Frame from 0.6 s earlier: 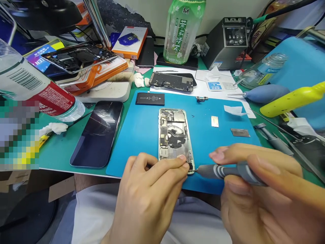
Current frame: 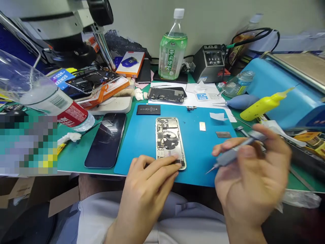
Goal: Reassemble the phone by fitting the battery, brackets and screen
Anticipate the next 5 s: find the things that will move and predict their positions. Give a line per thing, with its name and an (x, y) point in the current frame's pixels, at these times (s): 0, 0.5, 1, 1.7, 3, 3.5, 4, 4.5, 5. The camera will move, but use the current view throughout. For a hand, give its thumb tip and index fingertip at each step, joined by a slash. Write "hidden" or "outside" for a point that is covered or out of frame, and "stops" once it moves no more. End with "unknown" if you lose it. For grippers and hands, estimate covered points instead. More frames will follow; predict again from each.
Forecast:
open phone chassis: (170, 143) (170, 143) (160, 143) (175, 157) (176, 170) (179, 167) (179, 164) stops
gray precision screwdriver: (235, 152) (209, 151) (250, 144) (253, 143) (259, 148) stops
small black camera module with flex cable: (191, 108) (191, 108) (191, 108) (191, 108) (192, 109) (175, 130) (169, 139) stops
left hand: (171, 169)/(180, 164) (171, 166)/(173, 159) (156, 161)/(152, 148) (154, 169)/(172, 140) (143, 157)/(146, 169) (156, 144)/(159, 148) (158, 147)/(162, 142) (159, 148)/(166, 136) (158, 147)/(166, 136)
right hand: (233, 145)/(248, 126) (222, 140)/(217, 125) (248, 143)/(240, 131) (262, 145)/(252, 132) (188, 112)/(192, 106) (177, 131)/(178, 135) (173, 138)/(170, 140) (173, 139)/(170, 137) (175, 137)/(170, 136)

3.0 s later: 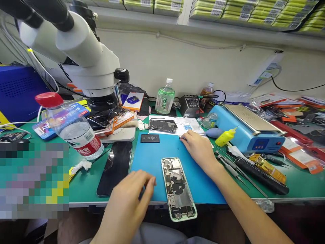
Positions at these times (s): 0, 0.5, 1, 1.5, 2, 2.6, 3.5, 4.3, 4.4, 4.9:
small black camera module with flex cable: (181, 138) (172, 155) (167, 163) stops
left hand: (153, 179)/(154, 191) (159, 168)/(161, 171) (160, 171)/(162, 166) (161, 171)/(165, 161) (160, 171)/(165, 160) (159, 171)/(163, 161) (161, 169)/(165, 160) stops
right hand: (179, 140)/(181, 136) (174, 157)/(175, 160) (171, 162)/(169, 164) (171, 163)/(169, 162) (173, 161)/(169, 161) (171, 160)/(169, 161) (183, 158)/(178, 160) (182, 160)/(177, 160) (180, 161)/(176, 160) (179, 164)/(175, 160)

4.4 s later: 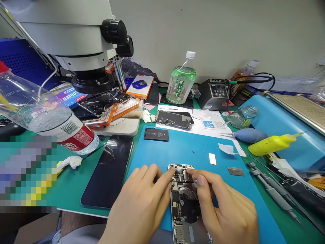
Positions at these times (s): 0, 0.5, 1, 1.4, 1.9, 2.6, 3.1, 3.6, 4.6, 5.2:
left hand: (167, 182)/(175, 171) (168, 181)/(175, 173) (166, 183)/(175, 171) (164, 180)/(173, 169) (162, 179)/(170, 174) (160, 182)/(173, 169) (160, 182)/(172, 169) (162, 184)/(174, 175) (165, 182)/(170, 180) (163, 181)/(170, 180)
right hand: (199, 179)/(192, 175) (196, 181)/(189, 173) (204, 181)/(194, 176) (194, 180)/(191, 171) (186, 174)/(179, 172) (183, 169)/(179, 168) (183, 177)/(178, 172) (197, 180)/(187, 183) (188, 184)/(179, 182) (186, 187)/(176, 180)

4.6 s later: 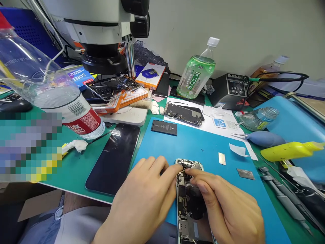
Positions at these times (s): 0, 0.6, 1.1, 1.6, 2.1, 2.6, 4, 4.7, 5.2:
left hand: (173, 177)/(178, 176) (170, 175)/(178, 175) (164, 172)/(175, 172) (167, 174)/(178, 167) (170, 178)/(181, 171) (169, 177)/(179, 169) (171, 176)/(177, 172) stops
right hand: (200, 182)/(189, 179) (196, 184)/(185, 176) (187, 187)/(183, 182) (193, 188)/(184, 181) (202, 189)/(190, 177) (199, 185)/(189, 183) (199, 184)/(189, 182) (194, 186)/(186, 184) (190, 187)/(183, 184)

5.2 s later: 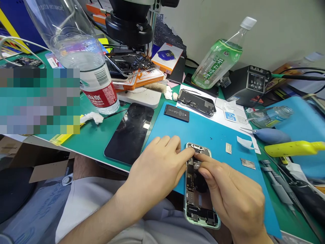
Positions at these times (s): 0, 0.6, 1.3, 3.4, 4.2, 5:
left hand: (182, 157)/(189, 155) (181, 157)/(191, 153) (180, 156)/(191, 153) (190, 150)/(187, 142) (189, 165)/(194, 155) (229, 229)/(219, 172)
right hand: (203, 167)/(196, 164) (211, 168)/(201, 165) (206, 169)/(199, 166) unknown

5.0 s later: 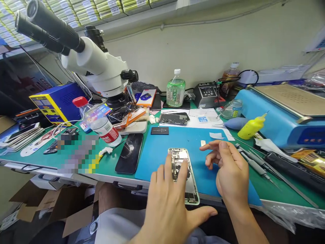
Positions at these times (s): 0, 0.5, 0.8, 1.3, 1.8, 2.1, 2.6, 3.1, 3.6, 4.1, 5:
open phone chassis: (183, 175) (169, 159) stops
black phone battery: (160, 131) (160, 131) (160, 131) (160, 131) (158, 141) (165, 157) (167, 158) (167, 157) (163, 155) (160, 156) (160, 156)
left hand: (208, 203)/(182, 158) (162, 170)/(164, 146) (157, 159)/(167, 142) (159, 133)/(158, 125) (152, 146)/(151, 138) (158, 162)/(158, 153) (160, 164)/(158, 154) (159, 161)/(163, 156) (157, 164)/(160, 159) (155, 161)/(158, 158) (154, 161)/(157, 157)
right hand: (220, 140)/(209, 146) (225, 141)/(214, 144) (226, 141)/(214, 144) (224, 142)/(212, 144) (221, 142)/(210, 145) (219, 142)/(209, 146) (217, 141)/(209, 145) (215, 140)/(207, 145) (174, 156)/(168, 154) (164, 153)/(157, 150) (167, 147)/(161, 149)

